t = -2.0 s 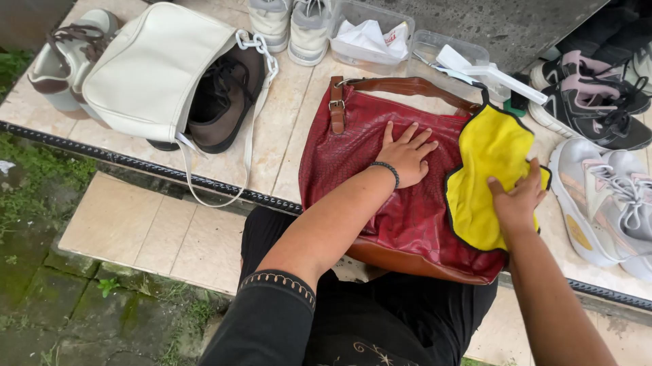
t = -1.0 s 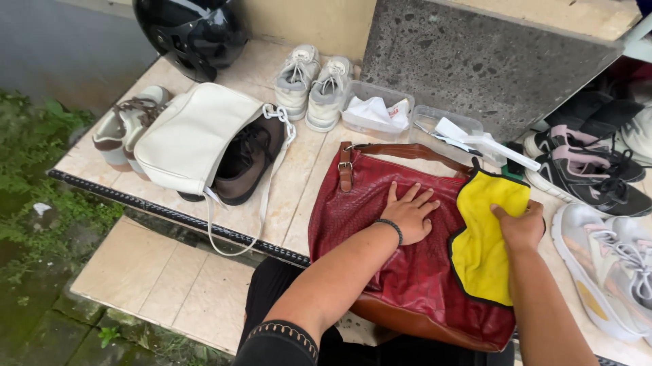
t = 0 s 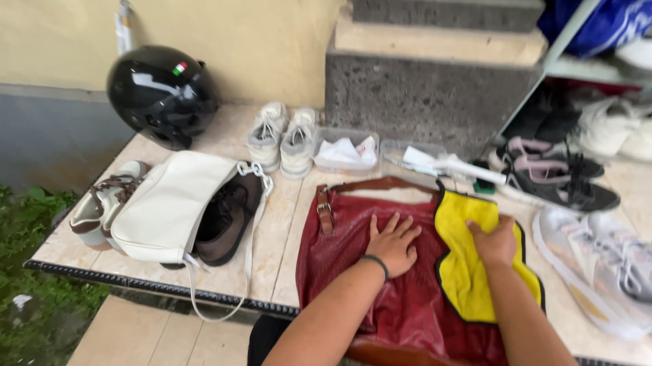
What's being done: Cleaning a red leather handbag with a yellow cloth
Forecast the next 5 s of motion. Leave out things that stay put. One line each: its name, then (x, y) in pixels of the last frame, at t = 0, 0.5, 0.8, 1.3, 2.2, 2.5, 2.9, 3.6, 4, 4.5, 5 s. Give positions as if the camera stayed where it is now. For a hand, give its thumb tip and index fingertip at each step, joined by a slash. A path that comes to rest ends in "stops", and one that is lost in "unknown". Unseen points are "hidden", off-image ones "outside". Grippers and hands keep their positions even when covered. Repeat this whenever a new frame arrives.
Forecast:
yellow cloth with black trim: (479, 256) (479, 271) (474, 264) (469, 263) (476, 266) (480, 268) (471, 268) (479, 262) (481, 282) (472, 258) (475, 255)
right hand: (469, 223)/(499, 217) (469, 243)/(499, 232) (462, 238)/(493, 222) (458, 234)/(490, 218) (472, 253)/(497, 225) (475, 248)/(504, 227) (475, 249)/(501, 228) (480, 241)/(505, 219) (482, 268)/(506, 241) (473, 230)/(497, 217) (479, 212)/(499, 205)

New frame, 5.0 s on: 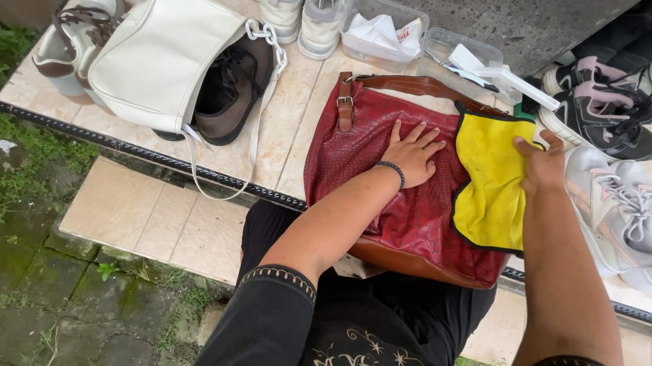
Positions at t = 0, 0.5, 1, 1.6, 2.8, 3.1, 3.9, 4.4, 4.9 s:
yellow cloth with black trim: (491, 181) (489, 182) (489, 183) (492, 193) (486, 237) (484, 231) (466, 256) (489, 215) (486, 200)
right hand: (516, 136)/(540, 132) (511, 141)/(536, 136) (511, 139)/(539, 134) (499, 167)/(535, 150) (497, 245)/(511, 227) (475, 224)/(498, 202) (459, 276)/(466, 246) (463, 192)/(482, 171) (457, 176)/(470, 156)

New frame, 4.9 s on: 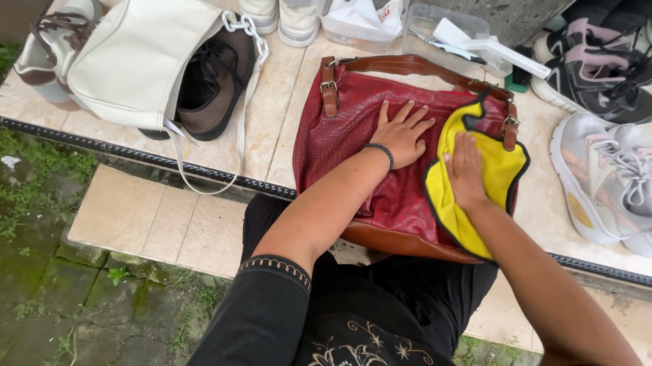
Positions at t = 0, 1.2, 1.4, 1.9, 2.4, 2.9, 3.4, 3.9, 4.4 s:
yellow cloth with black trim: (477, 178) (460, 131) (441, 172) (428, 186) (408, 122) (423, 164) (397, 122) (446, 131) (408, 130)
left hand: (423, 141)/(432, 121) (416, 129)/(425, 95) (418, 114)/(420, 92) (453, 195)/(453, 163) (434, 137)/(423, 104) (455, 191)/(455, 165) (421, 139)/(411, 105) (480, 155)/(488, 138) (420, 142)/(416, 108)
right hand: (445, 155)/(458, 134) (430, 104)/(453, 86) (419, 142)/(422, 123) (469, 138)/(467, 126) (468, 143)/(464, 129) (487, 141)/(478, 133) (484, 138)/(473, 131) (499, 140)/(497, 130) (500, 139)/(494, 130)

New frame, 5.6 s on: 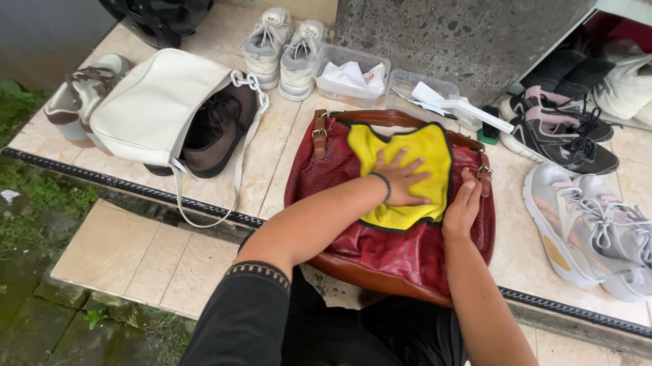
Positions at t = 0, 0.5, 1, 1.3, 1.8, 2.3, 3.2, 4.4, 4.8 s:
yellow cloth with black trim: (401, 175) (359, 183) (394, 179) (398, 182) (344, 194) (379, 162) (357, 191) (375, 171) (371, 203)
left hand: (429, 203)/(428, 176) (375, 206)/(366, 161) (444, 197)/(439, 167) (444, 208)/(442, 182) (350, 214)/(341, 178) (397, 176)/(385, 137) (371, 202)/(366, 168) (383, 159)/(384, 136) (391, 207)/(394, 181)

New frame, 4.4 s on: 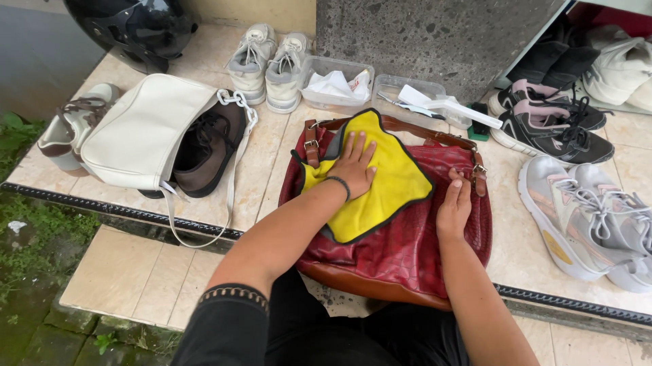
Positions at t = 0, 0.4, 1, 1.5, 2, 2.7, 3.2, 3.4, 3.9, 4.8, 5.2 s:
yellow cloth with black trim: (367, 178) (365, 210) (376, 207) (379, 217) (375, 226) (385, 233) (377, 241) (375, 238) (405, 205) (412, 221) (410, 235)
left hand: (374, 166)/(373, 142) (385, 213)/(387, 186) (402, 203)/(398, 175) (408, 218)/(408, 198) (408, 223)/(410, 199) (426, 236)/(432, 218) (360, 173)/(360, 159) (347, 164)/(354, 157) (332, 152)/(340, 148) (335, 155)/(346, 154) (338, 155)/(345, 156)
right hand: (461, 180)/(451, 173) (460, 180)/(451, 174) (461, 181)/(452, 174) (461, 181)/(452, 174) (462, 182)/(451, 174) (464, 183)/(454, 177) (388, 213)/(385, 185) (380, 231)/(376, 203) (389, 179)/(407, 155) (409, 192)/(426, 165) (407, 209)/(418, 186)

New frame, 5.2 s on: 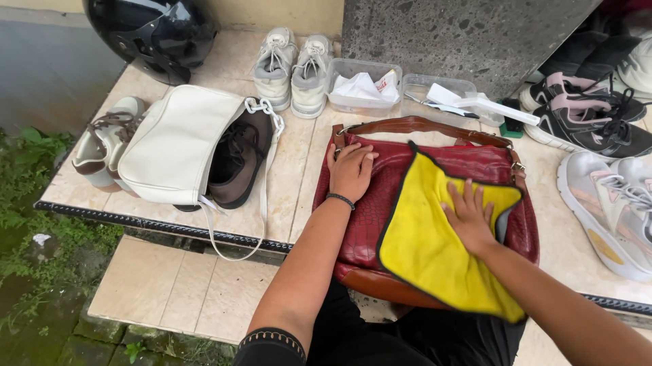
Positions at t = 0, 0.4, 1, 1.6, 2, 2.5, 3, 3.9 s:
yellow cloth with black trim: (448, 234) (437, 254) (451, 191) (390, 193) (439, 199) (428, 195) (405, 221) (415, 207)
left hand: (371, 155)/(377, 156) (369, 154)/(376, 155) (367, 155)/(374, 151) (356, 150)/(350, 131) (353, 151)/(351, 133) (354, 148)/(353, 133) (348, 149)/(353, 136) (352, 148)/(358, 138)
right hand: (443, 206)/(452, 183) (443, 234)/(450, 212) (451, 163)/(484, 144) (356, 170)/(354, 150) (434, 180)/(445, 153) (389, 171)/(408, 147) (373, 202)/(372, 180) (383, 182)/(394, 154)

